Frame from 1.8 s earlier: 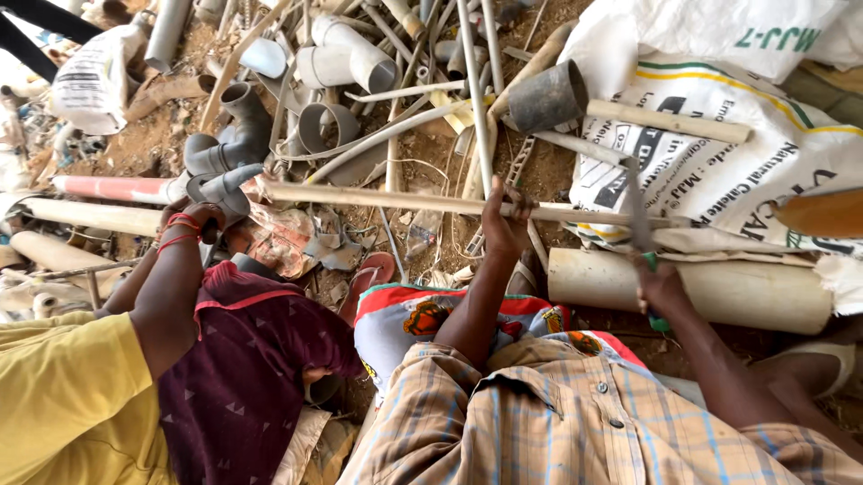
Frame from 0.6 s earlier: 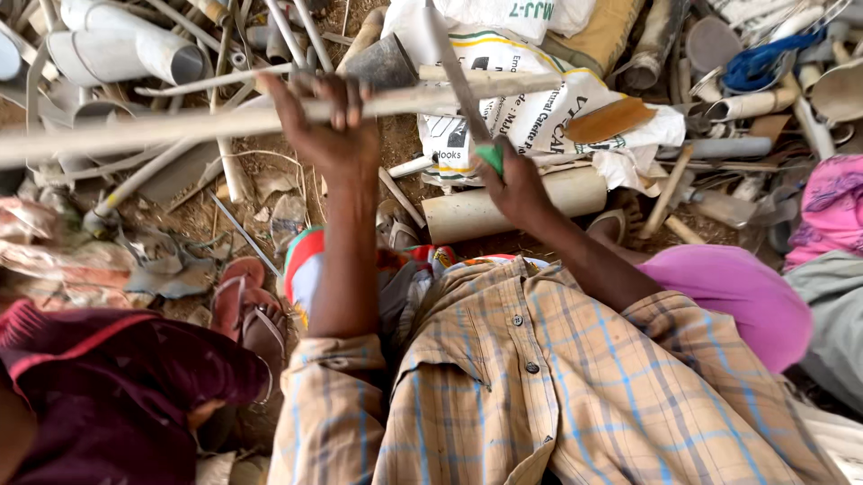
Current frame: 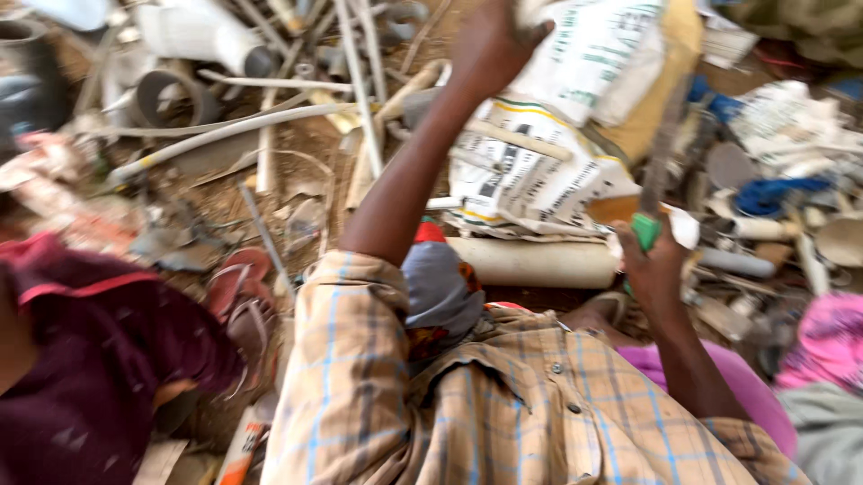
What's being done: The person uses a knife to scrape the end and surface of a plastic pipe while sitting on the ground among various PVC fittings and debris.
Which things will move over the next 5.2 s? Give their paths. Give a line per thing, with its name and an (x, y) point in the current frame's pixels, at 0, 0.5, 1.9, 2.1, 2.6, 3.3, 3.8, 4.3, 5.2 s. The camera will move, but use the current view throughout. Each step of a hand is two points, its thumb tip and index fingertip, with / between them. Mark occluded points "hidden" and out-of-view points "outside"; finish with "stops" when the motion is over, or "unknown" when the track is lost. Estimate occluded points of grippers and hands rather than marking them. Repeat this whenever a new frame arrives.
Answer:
knife with green handle: (653, 189) (621, 182) (450, 258) (485, 256) (510, 230) (507, 239) (507, 239) (524, 238) (462, 238)
long thin beige plastic pipe: (530, 13) (479, 186) (494, 239) (517, 243) (545, 222) (530, 220) (528, 228) (534, 237) (530, 220)
left hand: (551, 20)/outside (538, 204)/(541, 197) (395, 244)/(394, 213) (463, 247)/(459, 228) (482, 225)/(472, 216) (458, 222)/(448, 200) (472, 230)/(462, 210) (475, 244)/(467, 223) (432, 246)/(425, 220)
right hand: (617, 222)/(630, 221) (587, 217)/(600, 205) (462, 299)/(473, 297) (486, 286)/(472, 263) (507, 256)/(509, 268) (508, 268)/(510, 277) (509, 273)/(512, 278) (524, 270)/(531, 280) (481, 283)/(481, 276)

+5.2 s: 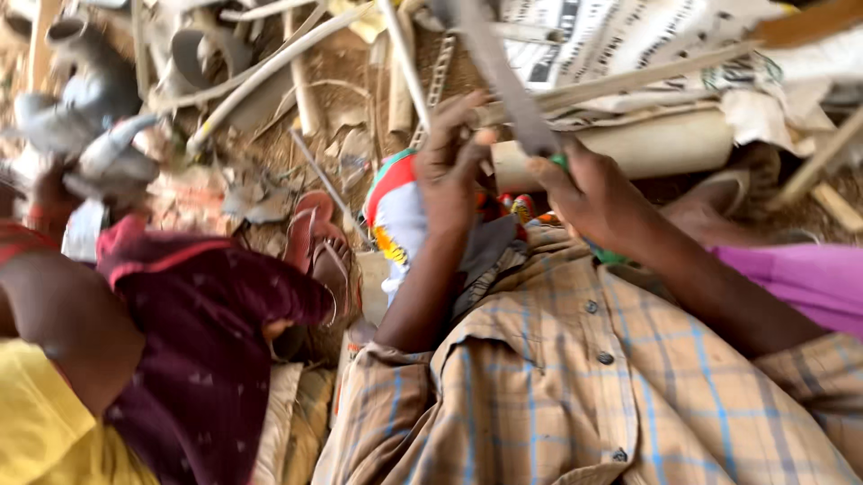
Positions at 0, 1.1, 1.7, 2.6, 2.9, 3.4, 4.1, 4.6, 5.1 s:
knife with green handle: (529, 124) (621, 143) (615, 141) (625, 144) (549, 145) (573, 147) (624, 145) (554, 156) (548, 176)
long thin beige plastic pipe: (620, 85) (659, 102) (654, 105) (655, 103) (637, 107) (639, 108) (641, 109) (611, 116) (626, 124)
left hand: (493, 139)/(481, 109) (509, 153)/(499, 124) (502, 151)/(495, 116) (501, 153)/(495, 117) (498, 154)/(487, 118) (496, 158)/(483, 123) (497, 156)/(482, 132) (483, 151)/(469, 149) (497, 159)/(485, 149)
right hand: (556, 177)/(554, 168) (602, 166)/(602, 170) (592, 171)/(594, 166) (604, 167)/(603, 174) (556, 199)/(560, 182) (569, 185)/(569, 180) (612, 170)/(609, 159) (560, 196)/(564, 190) (551, 206)/(559, 188)

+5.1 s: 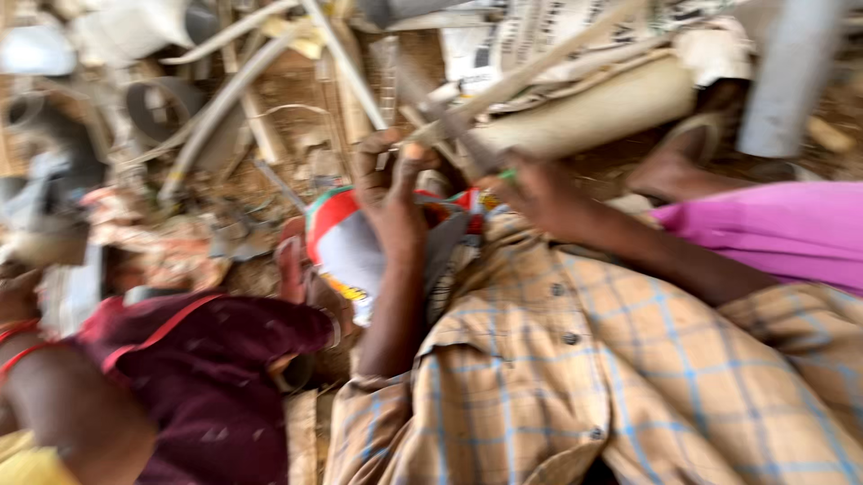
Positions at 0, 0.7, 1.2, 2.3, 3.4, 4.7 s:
knife with green handle: (475, 145) (498, 137) (472, 149) (522, 130) (471, 163) (490, 149)
long thin beige plastic pipe: (526, 71) (509, 79) (541, 72) (541, 79) (537, 80) (519, 98)
left hand: (413, 150)/(398, 143) (422, 162)/(405, 143) (441, 165)/(427, 144) (446, 179)/(426, 160) (448, 183)/(433, 167) (444, 185)/(426, 172)
right hand: (486, 175)/(491, 153) (497, 173)/(509, 174) (497, 184)/(510, 160) (517, 166)/(541, 147) (497, 214)/(508, 188) (496, 187)/(520, 180)

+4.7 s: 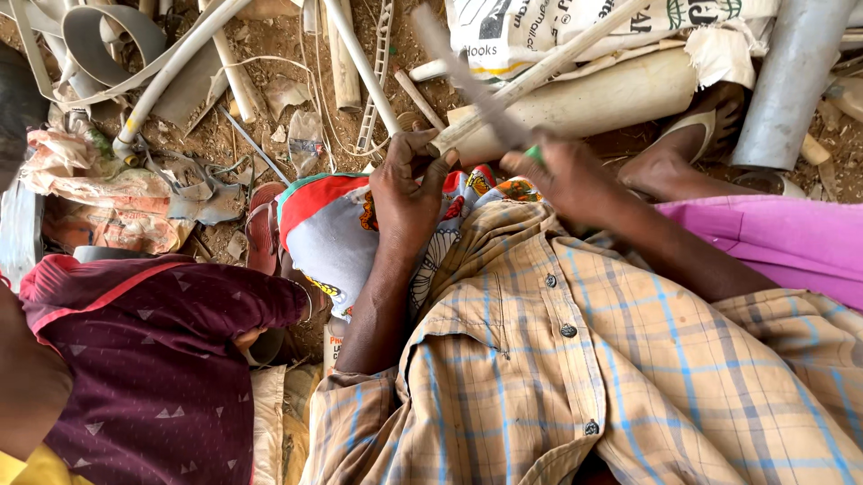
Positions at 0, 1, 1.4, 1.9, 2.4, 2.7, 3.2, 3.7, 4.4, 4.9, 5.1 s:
knife with green handle: (502, 124) (484, 141) (484, 131) (472, 139) (477, 143) (480, 140) (460, 152) (460, 154) (507, 127) (482, 139) (497, 136)
long thin beige plastic pipe: (542, 71) (542, 76) (533, 72) (530, 77) (524, 80) (520, 85) (523, 84) (521, 87) (524, 88) (529, 87) (529, 94)
left hand: (452, 156)/(434, 140) (453, 155)/(436, 148) (440, 147)/(423, 148) (431, 140)/(419, 161) (422, 134)/(419, 167) (424, 136)/(425, 166) (428, 137)/(428, 166) (433, 136)/(427, 169) (434, 138)/(433, 169) (444, 144)/(437, 171) (450, 150)/(443, 170)
right hand: (504, 165)/(527, 161) (504, 168)/(526, 154) (502, 166)/(527, 160) (495, 168)/(514, 155) (495, 169)/(514, 158) (491, 168)/(514, 168) (484, 183)/(497, 165) (481, 189)/(494, 176) (504, 167)/(522, 161) (500, 171)/(514, 170) (506, 170)/(527, 167)

